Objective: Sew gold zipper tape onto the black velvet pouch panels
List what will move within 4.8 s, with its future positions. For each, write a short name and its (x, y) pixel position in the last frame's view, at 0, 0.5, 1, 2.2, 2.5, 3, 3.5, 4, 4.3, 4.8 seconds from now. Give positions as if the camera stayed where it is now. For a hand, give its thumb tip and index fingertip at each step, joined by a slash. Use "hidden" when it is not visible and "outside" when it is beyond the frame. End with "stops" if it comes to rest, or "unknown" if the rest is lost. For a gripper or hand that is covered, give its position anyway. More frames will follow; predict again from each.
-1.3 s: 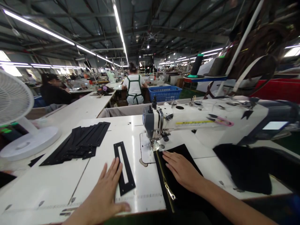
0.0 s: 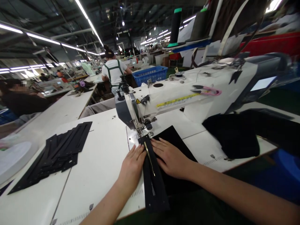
black velvet pouch panel with gold zipper: (172, 159) (173, 155) (170, 153) (170, 157) (167, 150) (166, 149) (167, 148) (163, 142) (164, 145) (166, 146)
black slotted zipper facing strip: (152, 172) (151, 167) (151, 163) (151, 165) (150, 160) (150, 158) (150, 159) (148, 153) (146, 150) (148, 152)
left hand: (142, 157)/(148, 152) (141, 158)/(148, 148) (140, 158)/(149, 147) (141, 152)/(146, 146) (140, 147)/(145, 140) (140, 147)/(145, 141) (140, 145)/(145, 140) (139, 143)/(144, 139) (137, 149)/(143, 143) (141, 153)/(147, 151)
right hand: (157, 158)/(146, 146) (152, 155)/(146, 143) (154, 155)/(148, 141) (154, 154)/(142, 144) (152, 148)/(142, 139) (152, 149)/(143, 140) (151, 148)/(143, 139) (154, 148)/(145, 144) (156, 173)/(150, 170) (157, 177)/(151, 172)

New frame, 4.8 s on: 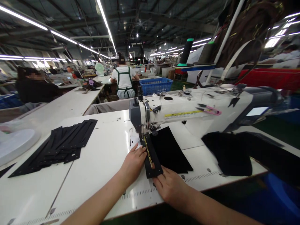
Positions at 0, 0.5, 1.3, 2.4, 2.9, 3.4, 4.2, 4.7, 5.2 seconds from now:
black velvet pouch panel with gold zipper: (168, 152) (167, 146) (163, 139) (164, 139) (164, 138) (165, 137) (163, 134) (163, 132) (162, 132)
black slotted zipper facing strip: (150, 155) (149, 150) (146, 141) (147, 144) (147, 142) (147, 141) (145, 137) stops
left hand: (144, 155)/(148, 154) (143, 150)/(147, 149) (140, 145)/(146, 142) (141, 151)/(149, 148) (143, 154)/(147, 152) (145, 152)/(148, 151) (140, 145)/(146, 144) (142, 143)/(146, 143) (143, 142)/(144, 142)
right hand: (157, 180)/(151, 175) (154, 171)/(148, 166) (149, 153)/(145, 153) (151, 133)/(150, 137) (152, 157)/(148, 154) (153, 154)/(150, 156) (150, 146)/(146, 146) (150, 144)/(147, 145) (150, 144)/(147, 144)

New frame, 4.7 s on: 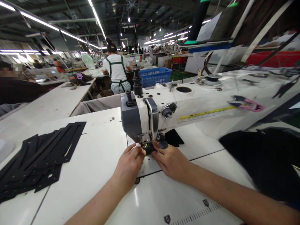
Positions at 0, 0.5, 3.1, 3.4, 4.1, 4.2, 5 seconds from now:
black velvet pouch panel with gold zipper: (171, 138) (170, 137) (188, 172) (180, 179) (181, 173) (181, 175) (180, 172)
black slotted zipper facing strip: (147, 145) (146, 146) (168, 145) (167, 147) (168, 141) (169, 141) (171, 140)
left hand: (144, 156)/(148, 154) (145, 154)/(147, 153) (195, 194)/(201, 174) (145, 163)/(148, 158) (143, 156)/(147, 156) (144, 156)/(147, 156) (147, 155)/(148, 154)

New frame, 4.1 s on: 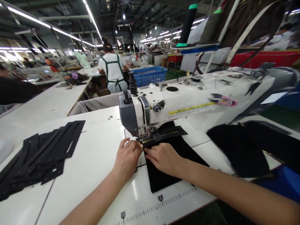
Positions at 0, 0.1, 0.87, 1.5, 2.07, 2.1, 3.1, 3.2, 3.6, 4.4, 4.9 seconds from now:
black velvet pouch panel with gold zipper: (172, 161) (173, 162) (172, 161) (170, 156) (170, 155) (170, 155) (150, 183) (164, 181) (168, 179) (173, 170) (173, 166)
black slotted zipper facing strip: (162, 135) (163, 135) (164, 134) (164, 133) (163, 133) (163, 132) (160, 163) (161, 153) (164, 156) (150, 174) (152, 172)
left hand: (140, 148)/(143, 148) (140, 149)/(143, 148) (144, 148)/(145, 147) (142, 146)/(143, 147) (142, 144)/(142, 146) (142, 144)/(142, 146) (142, 165)/(146, 154) (142, 159)/(146, 152) (153, 155)/(154, 155) (140, 171)/(147, 168) (141, 161)/(145, 156)
right hand: (147, 153)/(148, 153) (147, 149)/(149, 150) (149, 148)/(146, 144) (148, 146)/(143, 142) (148, 145)/(145, 141) (148, 144)/(144, 141) (164, 166)/(160, 175) (164, 152)/(162, 162) (166, 157)/(173, 166) (171, 132)/(163, 132) (173, 129)/(167, 132)

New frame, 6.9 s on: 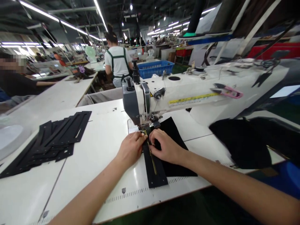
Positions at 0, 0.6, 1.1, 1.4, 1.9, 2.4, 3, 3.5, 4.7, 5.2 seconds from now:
black velvet pouch panel with gold zipper: (170, 149) (168, 142) (168, 141) (168, 139) (168, 133) (164, 130) (163, 132) (162, 128) stops
black slotted zipper facing strip: (153, 156) (151, 151) (152, 151) (152, 150) (151, 144) (148, 139) (145, 138) (149, 129) (146, 136) (145, 133)
left hand: (141, 143)/(147, 138) (141, 140)/(147, 137) (144, 148)/(149, 145) (144, 146)/(148, 144) (143, 140)/(147, 137) (142, 136)/(144, 137) (140, 141)/(146, 137) (144, 137)/(141, 139) (145, 138)/(147, 138) (143, 144)/(146, 141)
right hand: (152, 145)/(150, 144) (150, 144)/(146, 134) (151, 146)/(147, 136) (151, 145)/(147, 135) (149, 137)/(145, 131) (147, 132)/(145, 130) (146, 141)/(144, 134) (148, 133)/(150, 137) (149, 138)/(144, 136) (150, 143)/(145, 138)

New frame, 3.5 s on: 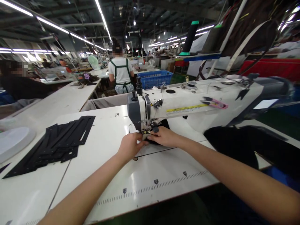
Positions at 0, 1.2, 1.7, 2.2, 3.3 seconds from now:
black slotted zipper facing strip: (149, 134) (146, 140) (145, 137) (144, 135) (144, 135)
right hand: (148, 137)/(149, 141) (149, 142)/(144, 140) (150, 147)/(145, 142) (148, 138)/(144, 136) (148, 137)/(144, 136)

